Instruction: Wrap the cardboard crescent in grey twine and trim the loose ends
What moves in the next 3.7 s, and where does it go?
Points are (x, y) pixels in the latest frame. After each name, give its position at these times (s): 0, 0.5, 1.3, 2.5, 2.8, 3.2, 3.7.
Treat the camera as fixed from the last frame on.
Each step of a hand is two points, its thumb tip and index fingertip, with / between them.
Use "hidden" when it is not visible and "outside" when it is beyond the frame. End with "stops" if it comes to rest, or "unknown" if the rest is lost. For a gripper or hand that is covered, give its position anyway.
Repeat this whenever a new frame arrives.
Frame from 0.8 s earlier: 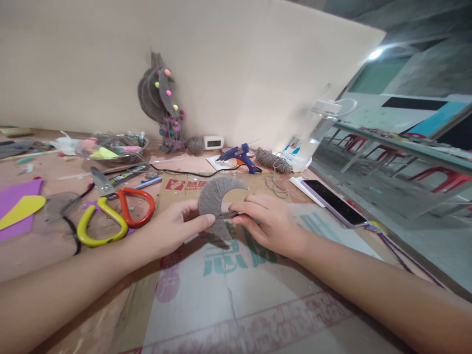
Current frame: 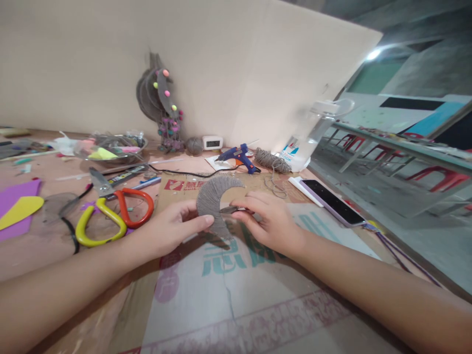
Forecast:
small thread snips: (230, 209) (231, 211) (231, 210) (230, 210) (231, 210) (241, 218) (228, 246)
left hand: (218, 217)/(226, 218) (219, 220)/(226, 221) (218, 220)/(227, 221) (218, 219)/(225, 223) (219, 220)/(226, 223) (218, 221)/(221, 227) (217, 213)/(213, 216)
right hand: (236, 214)/(233, 208) (236, 216)/(232, 209) (236, 215)/(232, 209) (235, 215)/(232, 209) (235, 215)/(231, 209) (227, 228)/(232, 219) (228, 243)/(229, 243)

